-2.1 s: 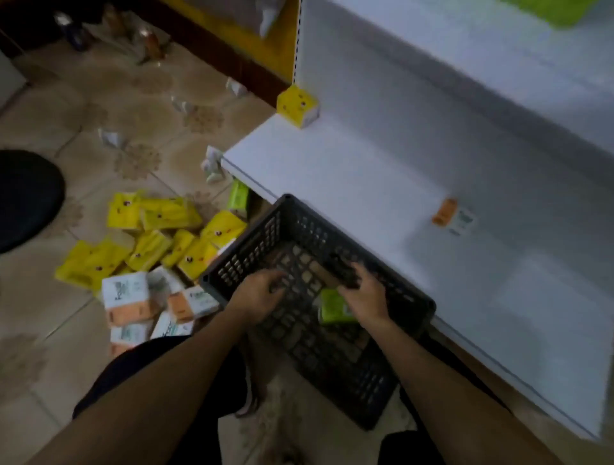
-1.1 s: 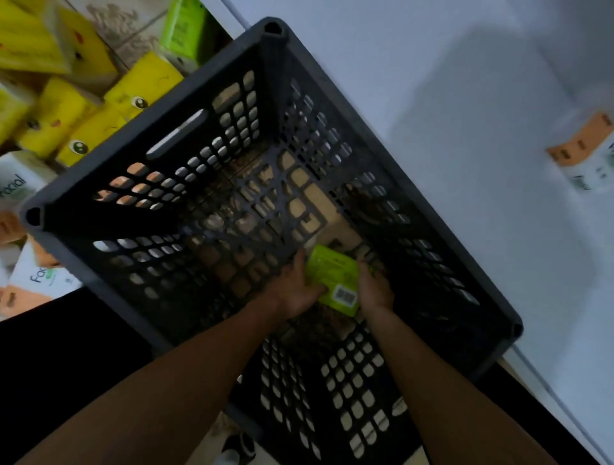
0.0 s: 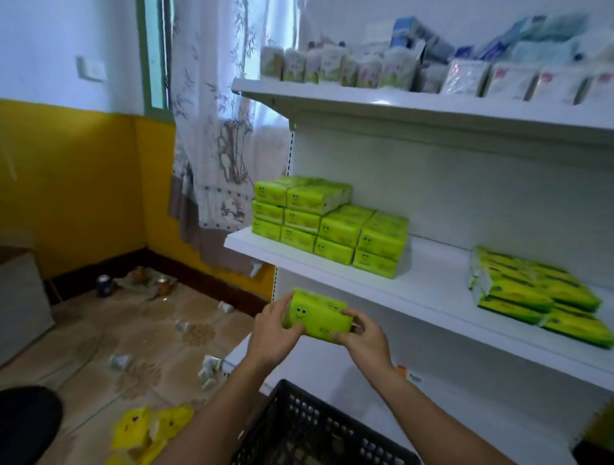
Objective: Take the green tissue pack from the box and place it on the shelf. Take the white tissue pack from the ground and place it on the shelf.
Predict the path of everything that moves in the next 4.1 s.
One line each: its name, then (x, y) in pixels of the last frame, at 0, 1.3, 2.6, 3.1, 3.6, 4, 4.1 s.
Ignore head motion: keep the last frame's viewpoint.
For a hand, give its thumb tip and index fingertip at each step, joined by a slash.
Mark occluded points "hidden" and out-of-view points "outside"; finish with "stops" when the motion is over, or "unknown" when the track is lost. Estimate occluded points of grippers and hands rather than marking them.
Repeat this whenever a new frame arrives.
green tissue pack: (319, 315) (306, 250) (366, 200) (364, 201) (357, 220) hidden hidden
left hand: (307, 327)/(301, 291) (296, 261)/(287, 228) (341, 236)/(342, 225) (333, 244)/(335, 227) (283, 265)/(278, 247) (213, 379)/(201, 365) (210, 413)/(197, 400)
right hand: (331, 339)/(337, 314) (318, 265)/(327, 250) (373, 204)/(379, 202) (377, 203)/(381, 191) (298, 203)/(298, 186) (221, 320)/(221, 304) (220, 358)/(219, 342)

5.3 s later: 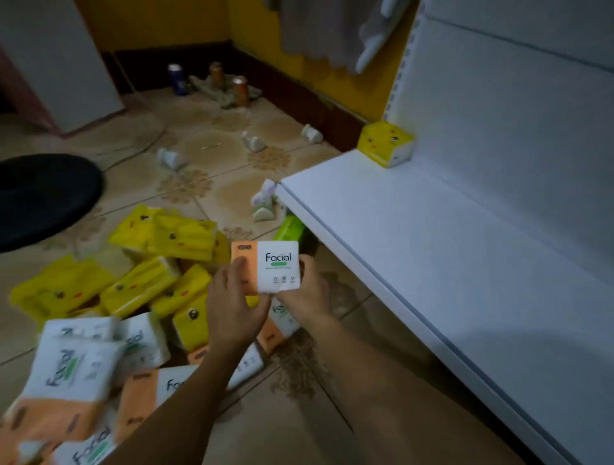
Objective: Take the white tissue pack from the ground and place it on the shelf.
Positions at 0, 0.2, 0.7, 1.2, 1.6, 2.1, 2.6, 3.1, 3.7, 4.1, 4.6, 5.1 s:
white and orange tissue pack: (266, 267) (351, 264) (563, 311) outside outside outside hidden hidden outside stops
white and orange tissue pack: (278, 324) (278, 324) (278, 324) (278, 324) (278, 324) (278, 324) (278, 324) (278, 330) (344, 283) (489, 332) outside outside
left hand: (268, 295)/(243, 266) (340, 292)/(317, 256) (511, 323)/(509, 279) outside/(580, 371) (591, 421)/(564, 374) (481, 381)/(461, 339) (228, 349)/(229, 318) (274, 368)/(263, 336) (326, 315)/(316, 283) (446, 326)/(450, 314) (601, 422)/(603, 389) outside
right hand: (275, 292)/(287, 262) (350, 282)/(373, 244) (559, 333)/(571, 302) outside outside outside (321, 299)/(321, 277) (290, 345)/(297, 306) (359, 303)/(365, 292) (517, 349)/(527, 310) outside outside

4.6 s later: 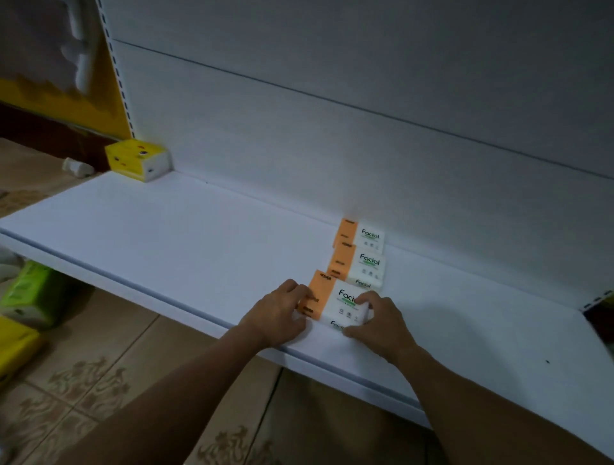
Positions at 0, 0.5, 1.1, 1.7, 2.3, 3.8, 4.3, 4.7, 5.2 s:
white and orange tissue pack: (335, 301) (349, 296) (341, 297) (348, 299) stops
white and orange tissue pack: outside outside outside outside outside (326, 238) (430, 284) (413, 263) (409, 255)
left hand: (307, 318)/(310, 295) (324, 319)/(327, 285) (260, 322)/(261, 292) (134, 344)/(139, 310) outside (308, 259)/(302, 235) (363, 321)/(347, 301) (355, 317)/(343, 300) (350, 308)/(339, 284)
right hand: (344, 331)/(354, 301) (344, 319)/(368, 290) (336, 298)/(362, 276) (176, 282)/(210, 247) outside (349, 253)/(348, 234) (449, 306)/(447, 296) (426, 290)/(430, 282) (419, 277)/(422, 264)

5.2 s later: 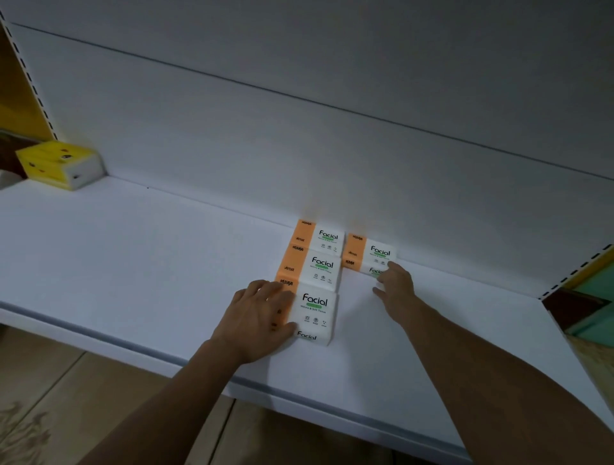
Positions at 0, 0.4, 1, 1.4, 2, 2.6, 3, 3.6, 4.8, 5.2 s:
white and orange tissue pack: outside outside outside outside outside (349, 288) (379, 296) (365, 291) hidden hidden
left hand: (298, 325)/(292, 295) (262, 326)/(263, 289) outside outside outside (284, 347)/(285, 306) (270, 363)/(261, 305) (263, 374)/(260, 323) outside outside
right hand: (380, 279)/(384, 265) (361, 270)/(374, 247) outside outside outside (354, 299)/(365, 277) (392, 314)/(402, 293) (396, 315)/(405, 304) outside outside

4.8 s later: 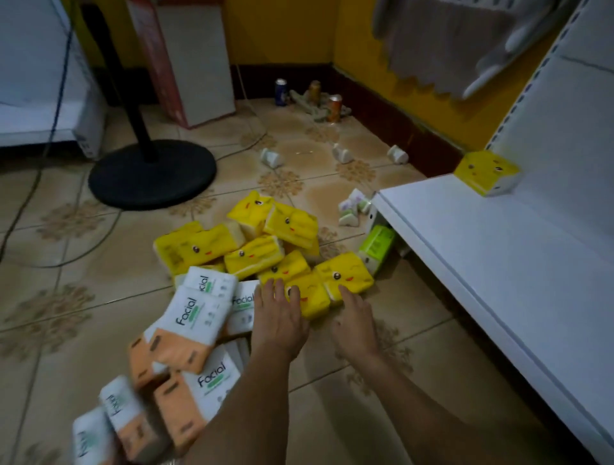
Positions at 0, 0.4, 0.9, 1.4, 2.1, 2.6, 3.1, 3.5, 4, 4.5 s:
white and orange tissue pack: (188, 328) (188, 328) (188, 328) (208, 304) (454, 257) outside outside outside outside outside
left hand: (304, 311)/(295, 280) (330, 306)/(320, 274) (228, 336)/(209, 308) (215, 343)/(184, 285) (440, 288)/(431, 267) outside outside outside (445, 320)/(421, 302) (181, 332)/(169, 307)
right hand: (334, 319)/(342, 285) (352, 299)/(357, 263) (297, 289)/(294, 253) (226, 318)/(212, 276) (481, 287)/(482, 247) outside outside outside outside (267, 310)/(260, 267)

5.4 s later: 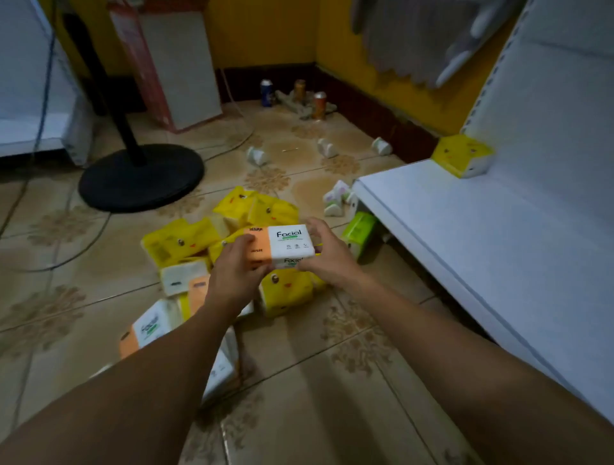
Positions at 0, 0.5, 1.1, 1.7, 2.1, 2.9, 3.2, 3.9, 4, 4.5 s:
white and orange tissue pack: (279, 245) outside outside outside outside outside outside outside hidden hidden
left hand: (271, 266)/(252, 237) (572, 259)/(573, 233) outside outside outside outside outside (431, 298)/(426, 265) (346, 282)/(338, 252) (211, 318)/(187, 297)
right hand: (298, 267)/(302, 226) (605, 280)/outside outside outside outside outside outside (581, 278)/(609, 259) (490, 248)/(512, 226) (268, 289)/(270, 259)

